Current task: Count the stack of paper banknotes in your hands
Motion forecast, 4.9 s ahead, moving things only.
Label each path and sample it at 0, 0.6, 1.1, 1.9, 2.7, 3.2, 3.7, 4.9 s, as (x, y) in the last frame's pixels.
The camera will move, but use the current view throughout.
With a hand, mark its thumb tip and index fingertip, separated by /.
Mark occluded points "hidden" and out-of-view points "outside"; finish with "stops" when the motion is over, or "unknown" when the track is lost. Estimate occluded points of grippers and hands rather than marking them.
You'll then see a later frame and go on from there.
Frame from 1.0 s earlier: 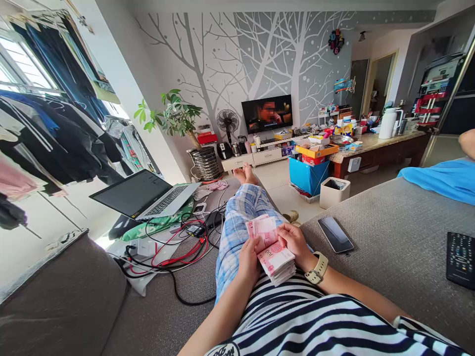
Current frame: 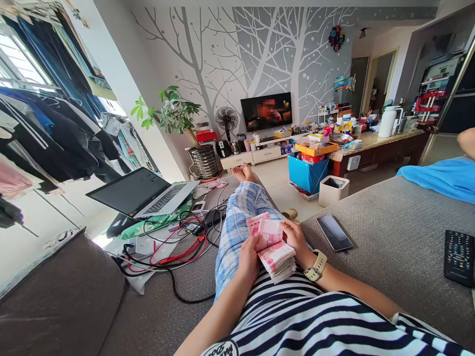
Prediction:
black smartphone: (335, 232) (335, 232) (335, 232) (335, 232) (367, 228) (371, 231) stops
right hand: (279, 223)/(283, 233) (278, 223)/(283, 233) (276, 226)/(280, 236) (313, 211)/(310, 215) (361, 236)/(374, 227) (326, 214)/(333, 200) (278, 220)/(279, 223) (281, 220)/(282, 226)

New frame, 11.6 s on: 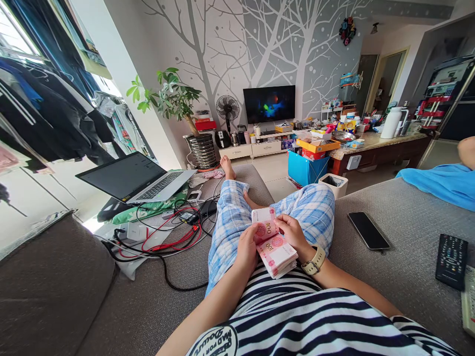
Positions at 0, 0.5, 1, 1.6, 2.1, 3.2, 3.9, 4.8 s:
stack of paper banknotes: (272, 242) (272, 242) (272, 245) (257, 227) (265, 231) (254, 242) (254, 244) (255, 231)
right hand: (274, 220)/(277, 227) (275, 220)/(277, 228) (278, 219)/(276, 225) (266, 235)/(258, 224) (265, 218)/(262, 216) (266, 264)/(259, 250) (267, 273)/(259, 254) (251, 217)/(249, 219)

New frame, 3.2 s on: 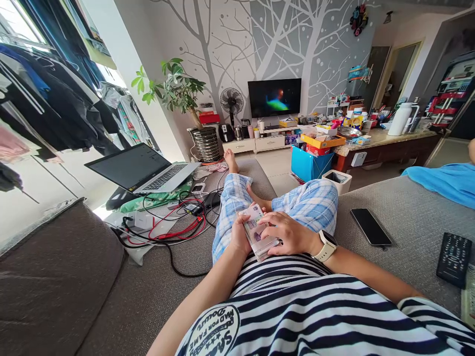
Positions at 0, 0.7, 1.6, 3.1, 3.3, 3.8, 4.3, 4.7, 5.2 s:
stack of paper banknotes: (258, 232) (257, 234) (258, 222) (266, 216) stops
left hand: (251, 216)/(258, 205) (252, 217)/(259, 208) (252, 210)/(251, 198) (264, 218)/(268, 216) (263, 218)/(266, 216) (262, 218)/(265, 215) (258, 216)/(263, 214) stops
right hand: (268, 254)/(263, 240) (269, 262)/(262, 244) (255, 209)/(253, 210) (279, 205)/(280, 206) (276, 207)/(281, 213) (275, 207)/(282, 216) (275, 209)/(278, 217) (274, 210)/(272, 211) (276, 208)/(274, 214)

